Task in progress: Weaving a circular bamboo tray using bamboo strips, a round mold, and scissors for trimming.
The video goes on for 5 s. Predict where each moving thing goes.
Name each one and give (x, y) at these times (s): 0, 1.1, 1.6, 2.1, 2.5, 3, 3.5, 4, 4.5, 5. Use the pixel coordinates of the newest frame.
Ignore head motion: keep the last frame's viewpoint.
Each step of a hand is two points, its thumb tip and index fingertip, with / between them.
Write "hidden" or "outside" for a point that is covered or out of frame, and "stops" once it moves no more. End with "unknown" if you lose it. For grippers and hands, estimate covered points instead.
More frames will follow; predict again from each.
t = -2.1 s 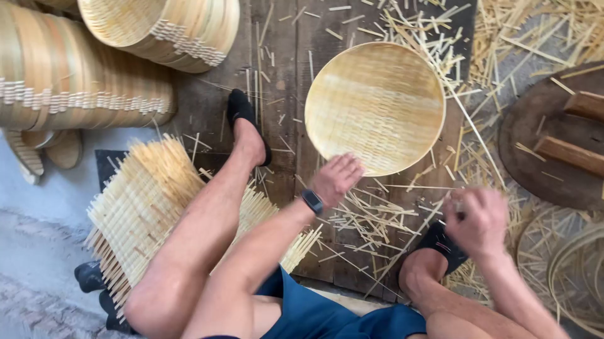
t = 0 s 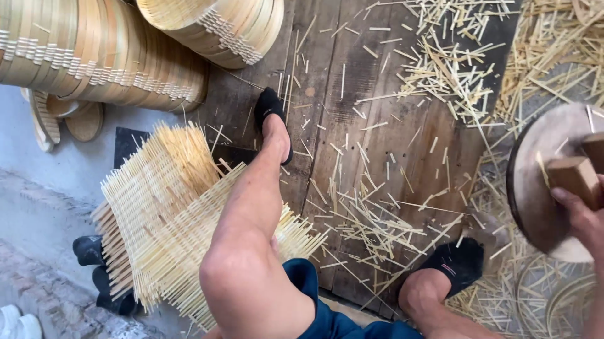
woven bamboo mat: (210, 240) (381, 130) (413, 165) (415, 163) (408, 162) (413, 159) (406, 153) (413, 151) stops
left hand: (247, 156)/(244, 132) (350, 222)/(400, 180) (391, 185)/(376, 159) (382, 187)/(356, 153) (385, 233)/(416, 177) (386, 230)/(417, 179) (392, 226)/(421, 178) (391, 227)/(425, 180) (390, 228)/(424, 178) (391, 232)/(427, 178)
right hand: (560, 190)/(576, 184) (494, 203)/(478, 204) (471, 195)/(473, 191) (475, 194)/(480, 189) (471, 195)/(478, 190) (473, 194)/(480, 190) (520, 202)/(531, 202) outside outside outside

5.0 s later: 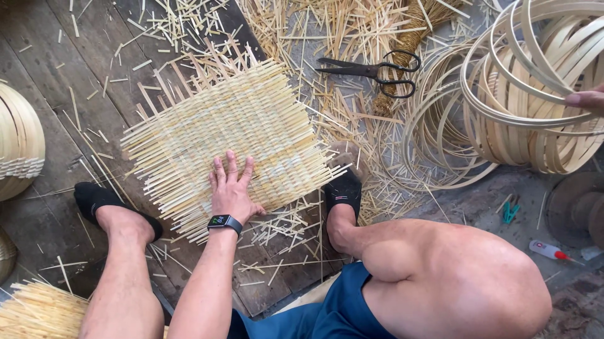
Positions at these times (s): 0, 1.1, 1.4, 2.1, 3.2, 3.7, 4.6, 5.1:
woven bamboo mat: (229, 146) (233, 145) (235, 145) (209, 167) stops
bamboo rim hoop: hidden hidden (406, 32) (287, 142) (301, 158) (215, 117) (223, 121) (217, 120)
left hand: (265, 215)/(251, 156) (268, 213)/(254, 155) (264, 185)/(243, 148) (172, 144)/(211, 144) (194, 141)/(222, 167) (114, 166)/(144, 186) (126, 159)/(151, 178) (112, 168)/(136, 165)

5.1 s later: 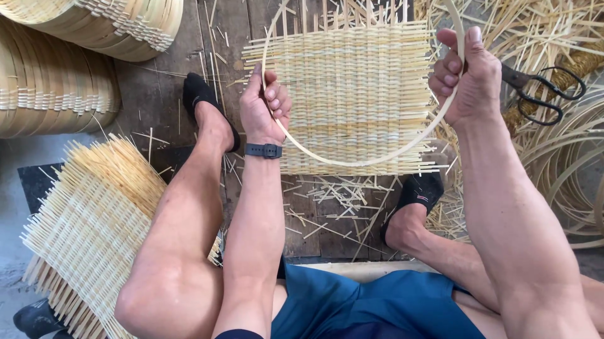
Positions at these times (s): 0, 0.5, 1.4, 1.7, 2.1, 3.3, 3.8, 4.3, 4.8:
woven bamboo mat: (344, 99) (344, 99) (344, 99) (344, 99) (344, 99) (359, 62) (356, 70) (353, 82) (353, 63)
bamboo rim hoop: (363, 64) (342, 98) (346, 99) (349, 103) (348, 102) (350, 102) (346, 103) (344, 107) (345, 101)
left hand: (255, 67)/(273, 74) (275, 104)/(269, 98) (286, 110)/(280, 105) (287, 114)/(282, 110) (287, 112)/(280, 109) (338, 38)/(336, 36) (337, 35)/(323, 57) (335, 37)/(327, 55) (271, 47)/(267, 48)
right hand: (476, 26)/(445, 39) (412, 95)/(411, 77) (409, 95)/(414, 89) (410, 97)/(415, 92) (410, 99)/(413, 93) (355, 41)/(352, 34) (380, 34)/(388, 45) (382, 42)/(381, 71) (294, 41)/(313, 53)

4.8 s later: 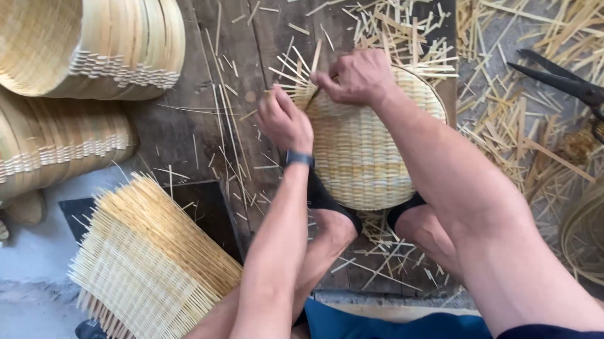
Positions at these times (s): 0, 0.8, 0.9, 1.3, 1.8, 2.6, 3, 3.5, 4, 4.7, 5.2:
round wooden mold with two handles: hidden hidden hidden hidden (408, 126) (395, 128) (396, 122) (384, 132) (386, 131) (393, 136) (396, 137)
woven bamboo mat: (373, 137) (360, 118) (367, 118) (376, 129) (410, 128) (396, 129) (397, 123) (386, 133) (387, 132) (394, 136) (397, 137)
bamboo rim hoop: (375, 137) (360, 117) (366, 116) (375, 128) (408, 129) hidden hidden hidden hidden hidden hidden
large black scissors: (587, 93) (587, 93) (587, 93) (587, 93) (587, 93) (595, 93) (593, 97) (522, 121) (518, 147) (479, 119) (484, 107)
left hand: (285, 88)/(282, 83) (290, 88)/(291, 99) (288, 97)/(283, 102) (309, 114)/(303, 118) (284, 123)/(297, 110) (424, 147)/(384, 96) (418, 150)/(362, 97) (408, 154)/(361, 101) (412, 150)/(358, 101) (415, 155)/(365, 103) (415, 161)/(373, 103)
right hand: (311, 75)/(336, 78) (562, 97)/(579, 93) (598, 124)/outside (445, 134)/(448, 140) (556, 88)/(500, 102) (589, 134)/outside (599, 150)/outside (483, 137)/(486, 143) (497, 167)/(525, 173) (474, 135)/(515, 128) (486, 126)/(525, 111)

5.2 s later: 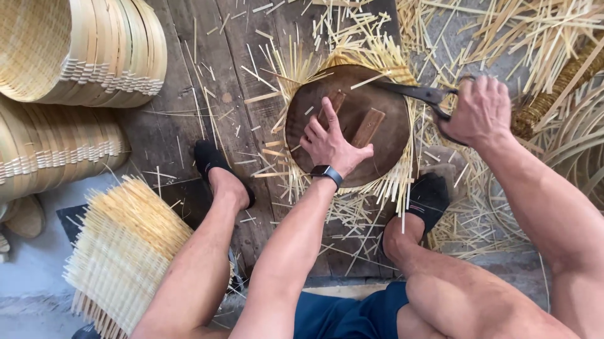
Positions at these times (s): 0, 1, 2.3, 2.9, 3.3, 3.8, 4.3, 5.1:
round wooden mold with two handles: (347, 126) (347, 132) (346, 133) (345, 137) (342, 136) (340, 135) stops
woven bamboo mat: (347, 126) (347, 132) (346, 133) (345, 137) (342, 136) (340, 135) stops
bamboo rim hoop: hidden (347, 132) (346, 133) (345, 137) (342, 136) (340, 135) stops
large black scissors: (430, 95) (418, 88) (429, 87) (428, 92) (431, 95) (430, 96) (423, 92) (389, 90)
left hand: (369, 148)/(322, 96) (358, 171)/(354, 104) (377, 146)/(336, 99) (369, 163)/(347, 107) (351, 166)/(361, 119) (342, 169)/(366, 137) (334, 173)/(362, 155) (374, 132)/(316, 116)
right hand: (434, 112)/(467, 96) (427, 107)/(457, 86) (457, 107)/(472, 101) (438, 107)/(459, 90) (450, 109)/(469, 104) (448, 112)/(467, 101) (446, 109)/(463, 102) (409, 103)/(435, 79)

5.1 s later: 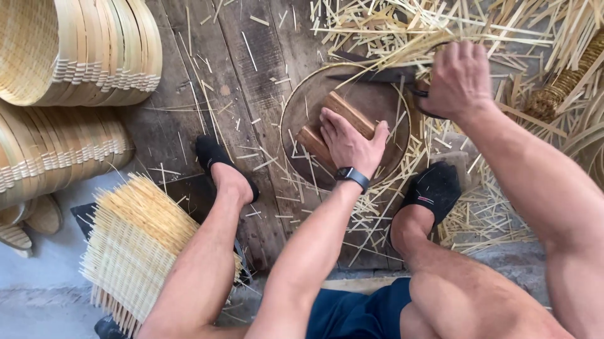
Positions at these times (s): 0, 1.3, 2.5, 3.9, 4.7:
round wooden mold with two handles: (345, 126) (352, 127) (355, 134) (351, 135) (363, 133)
woven bamboo mat: (345, 126) (352, 127) (355, 134) (351, 135) (363, 133)
bamboo rim hoop: (345, 126) (352, 127) (355, 134) (351, 135) (363, 133)
large black scissors: (404, 74) (417, 72) outside (563, 52) (563, 52)
left hand: (387, 122)/(325, 107) (369, 164)/(359, 104) (377, 166)/(369, 110) (310, 92)/(305, 93) (305, 158)/(309, 159)
right hand: (427, 88)/(456, 60) (435, 90)/(461, 74) (571, 45)/(603, 65) (406, 147)/(425, 154) (416, 155)/(424, 156)

